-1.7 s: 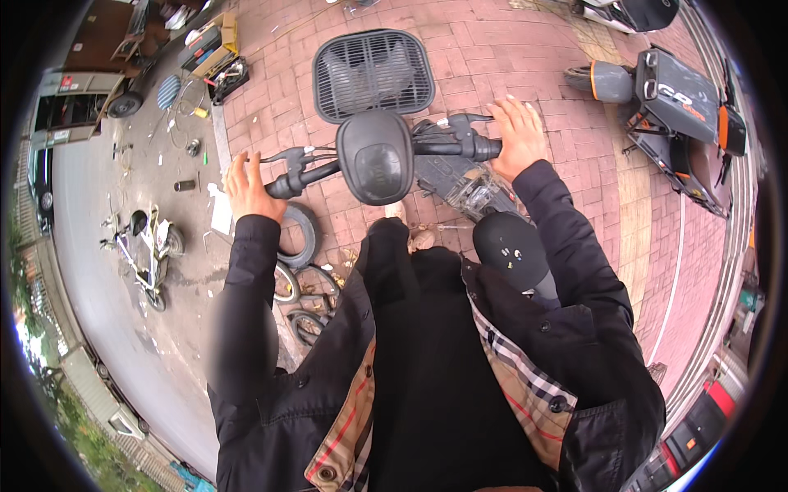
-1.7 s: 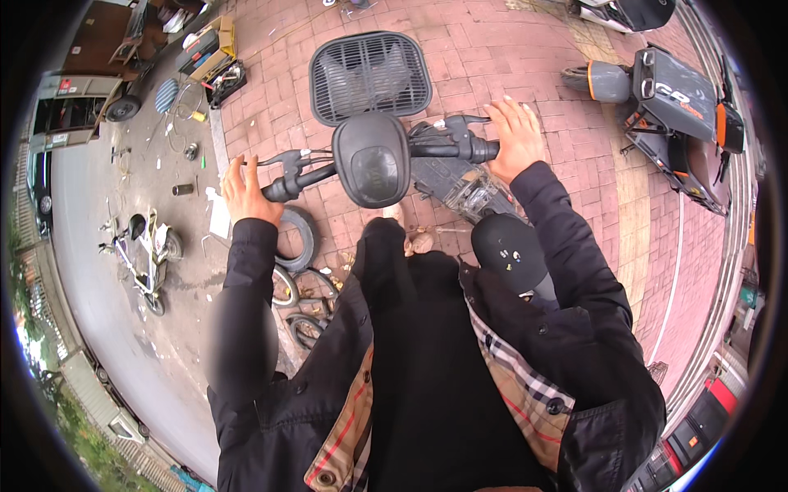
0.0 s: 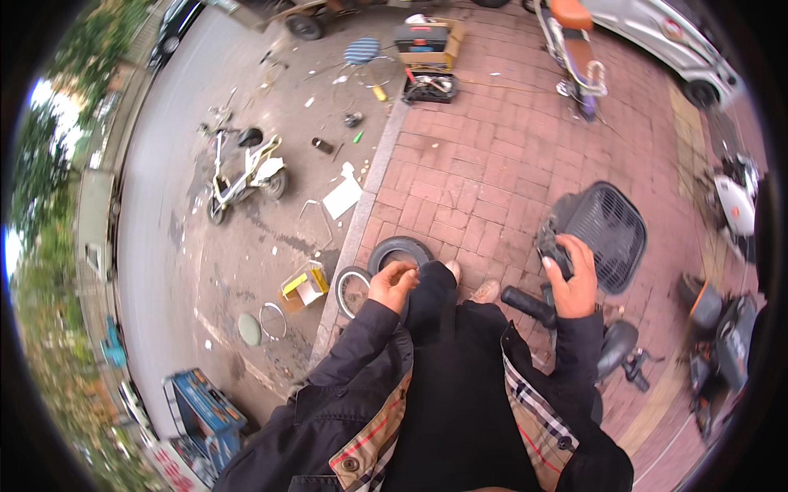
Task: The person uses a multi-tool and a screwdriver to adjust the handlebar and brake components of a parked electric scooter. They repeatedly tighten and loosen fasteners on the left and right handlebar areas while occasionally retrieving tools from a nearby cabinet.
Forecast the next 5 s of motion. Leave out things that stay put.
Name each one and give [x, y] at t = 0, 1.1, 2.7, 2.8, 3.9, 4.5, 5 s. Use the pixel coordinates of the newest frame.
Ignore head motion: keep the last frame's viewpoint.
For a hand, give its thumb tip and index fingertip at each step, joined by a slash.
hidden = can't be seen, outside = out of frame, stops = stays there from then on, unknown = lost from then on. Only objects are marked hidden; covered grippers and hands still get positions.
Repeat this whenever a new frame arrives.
black and yellow folding hex key set: hidden hidden hidden hidden outside [245, 12] [209, 44]
left hand: [414, 272]/[417, 268] [295, 149]/[298, 143] [236, 38]/[232, 42] [237, 37]/[233, 41] [256, 25]/[253, 25] [239, 19]/[243, 19] [207, 42]/[204, 51]
right hand: [548, 262]/[559, 239] [408, 105]/[423, 106] [247, 21]/[254, 19] [248, 19]/[254, 18] outside [246, 10]/[245, 11] [212, 39]/[211, 45]

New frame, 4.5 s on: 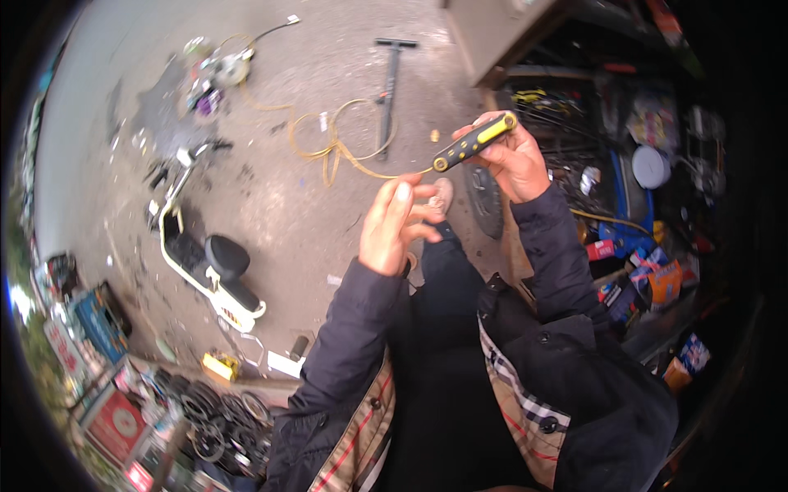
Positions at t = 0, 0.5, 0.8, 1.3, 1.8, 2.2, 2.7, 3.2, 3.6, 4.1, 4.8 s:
black and yellow folding hex key set: [474, 143] [189, 345] [189, 388] [219, 416] [282, 460] [280, 467] [287, 471] outside outside outside outside
left hand: [399, 193]/[415, 187] [185, 365]/[166, 336] [186, 400]/[181, 385] [221, 413]/[218, 419] [291, 466]/[289, 462] [287, 470]/[286, 464] [298, 476]/[298, 471] outside outside outside outside
right hand: [484, 152]/[481, 126] [201, 341]/[190, 319] [185, 376]/[184, 370] [215, 412]/[214, 411] [249, 447]/[253, 446] [276, 473]/[282, 470] [289, 478]/[293, 475] outside outside outside outside

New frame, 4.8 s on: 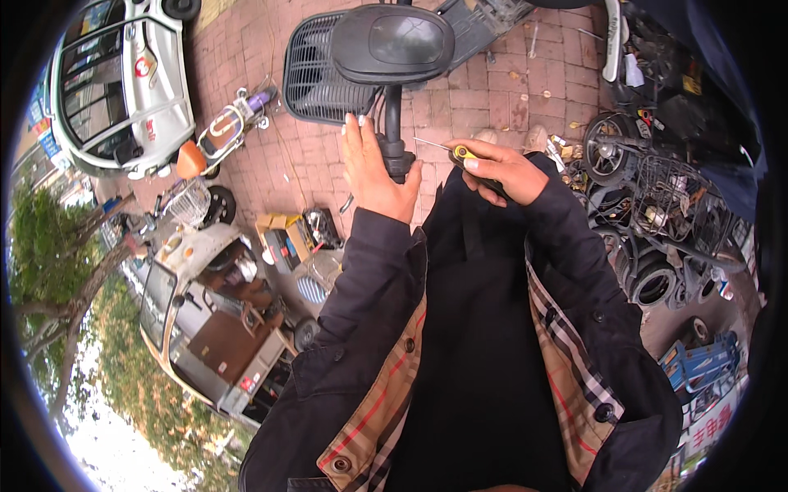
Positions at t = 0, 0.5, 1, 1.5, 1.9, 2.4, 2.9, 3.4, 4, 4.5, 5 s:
black electric scooter with front basket: [400, 61] [386, 67] [410, 72] [410, 72] [402, 70] [405, 65] [417, 78] [416, 117] [405, 123] [403, 106] [382, 112]
black and yellow folding hex key set: [478, 171] [489, 169] [475, 177] [494, 178] [494, 181] [465, 192] [429, 219] [387, 221] [368, 165] [366, 165] [376, 159]
left hand: [417, 164]/[365, 119] [400, 169]/[350, 122] [468, 179]/[471, 165] [477, 187]/[465, 166] [407, 159]/[347, 127] [393, 153]/[352, 103] [366, 133]/[340, 84] [402, 141]/[391, 129] [412, 149]/[399, 122] [416, 123]/[415, 113] [387, 140]/[430, 123]
right hand: [469, 163]/[446, 146] [492, 166]/[461, 152] [481, 202]/[465, 157] [490, 203]/[487, 145] [491, 200]/[476, 165] [460, 201]/[455, 172] [423, 227]/[425, 200] [391, 224]/[395, 195] [365, 170]/[372, 142] [369, 171]/[382, 143] [370, 161]/[396, 138]

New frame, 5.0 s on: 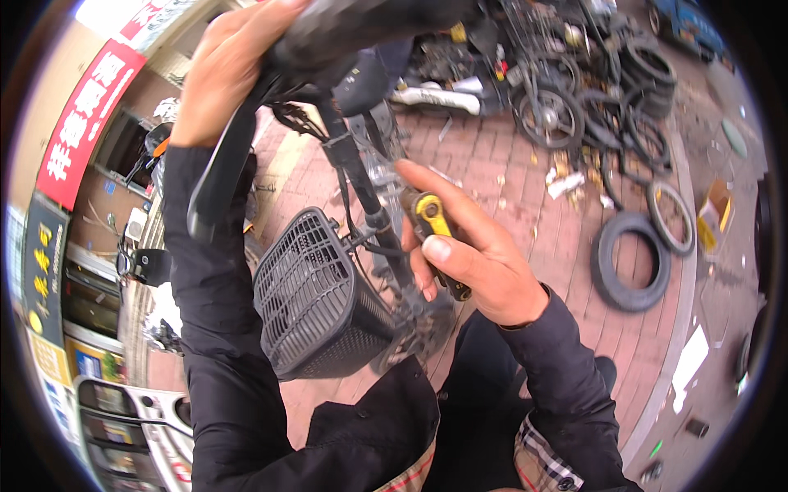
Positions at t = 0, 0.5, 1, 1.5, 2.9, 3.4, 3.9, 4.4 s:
black electric scooter with front basket: [369, 209] [350, 239] [368, 242] [367, 241] [398, 298] stops
black and yellow folding hex key set: [437, 242] [415, 207] [412, 194] [408, 199] [442, 249] [427, 238] [420, 245] [417, 253]
left hand: outside/[328, 4] outside outside [256, 4]/outside [386, 217]/[403, 207] [380, 207]/[397, 188] [398, 217]/[404, 193] [400, 219]/[403, 195]
right hand: [428, 243]/[404, 167] [413, 190]/[396, 117] [410, 174]/[390, 115] [408, 173]/[381, 125] [422, 274]/[427, 213] [430, 266]/[421, 220] [441, 271]/[429, 214] [445, 273]/[428, 229]

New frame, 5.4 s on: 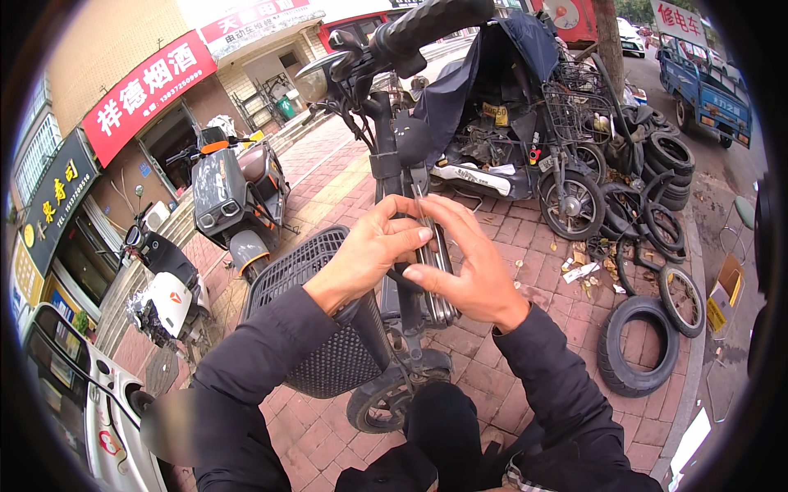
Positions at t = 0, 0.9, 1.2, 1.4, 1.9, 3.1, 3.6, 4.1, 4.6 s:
black electric scooter with front basket: [404, 295] [404, 295] [376, 207] [380, 224] [382, 167] [390, 198] [391, 191] [402, 181] [387, 173]
black and yellow folding hex key set: [433, 271] [461, 205] [463, 214] [482, 228] [536, 185] [475, 149] [482, 115] [477, 109] [472, 154]
left hand: [428, 233]/[424, 215] [318, 115]/[326, 93] [392, 21]/[405, 55] [395, 49]/[411, 81] [397, 68]/[395, 83] [417, 90]/[323, 102] [423, 90]/[328, 105] [411, 107]/[351, 99] [418, 118]/[363, 98]
right hand: [416, 266]/[427, 202] [454, 198]/[440, 175] [450, 218]/[448, 189] [487, 201]/[462, 207] [537, 152]/[497, 188] [493, 130]/[444, 157] [494, 101]/[454, 125] [469, 87]/[449, 125] [481, 157]/[457, 150]

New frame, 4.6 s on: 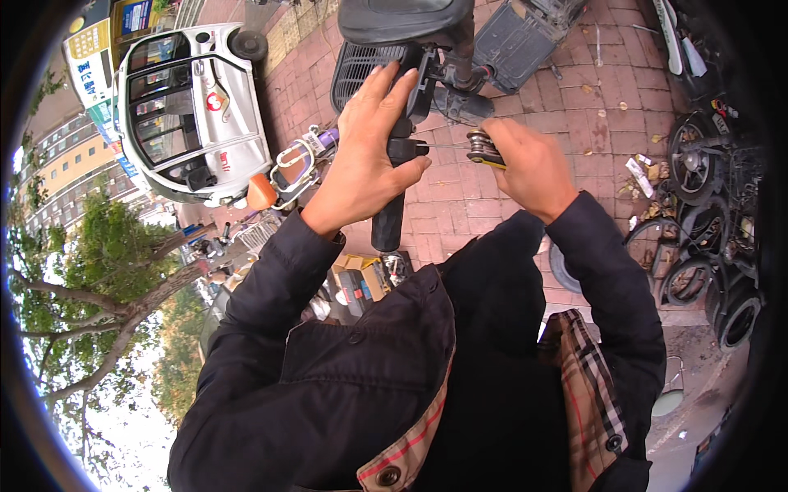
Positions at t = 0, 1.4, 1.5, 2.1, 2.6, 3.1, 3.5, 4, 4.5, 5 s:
black electric scooter with front basket: [453, 71] [454, 19] [454, 19] [454, 19] [454, 19] [454, 19] [454, 19] [452, 27] [447, 35] [439, 50]
black and yellow folding hex key set: [488, 149] [509, 168] [518, 163] [527, 154] [533, 154] [520, 162] [517, 161] [524, 159] [540, 162] [525, 175]
left hand: [419, 158]/[414, 73] [496, 165]/[505, 156] [494, 162]/[503, 147] [518, 156]/[512, 127] [521, 153]/[512, 124] [512, 164]/[503, 132] [419, 228]/[422, 196] [445, 190]/[425, 181] [441, 186]/[424, 171] [430, 158]/[417, 160]
right hand: [489, 157]/[485, 135] [515, 180]/[500, 140] [529, 189]/[520, 164] [543, 180]/[550, 151] [536, 185]/[544, 148] [535, 184]/[527, 160] [532, 166]/[534, 143] [533, 167]/[541, 148] [540, 180]/[545, 154] [517, 199]/[506, 176]

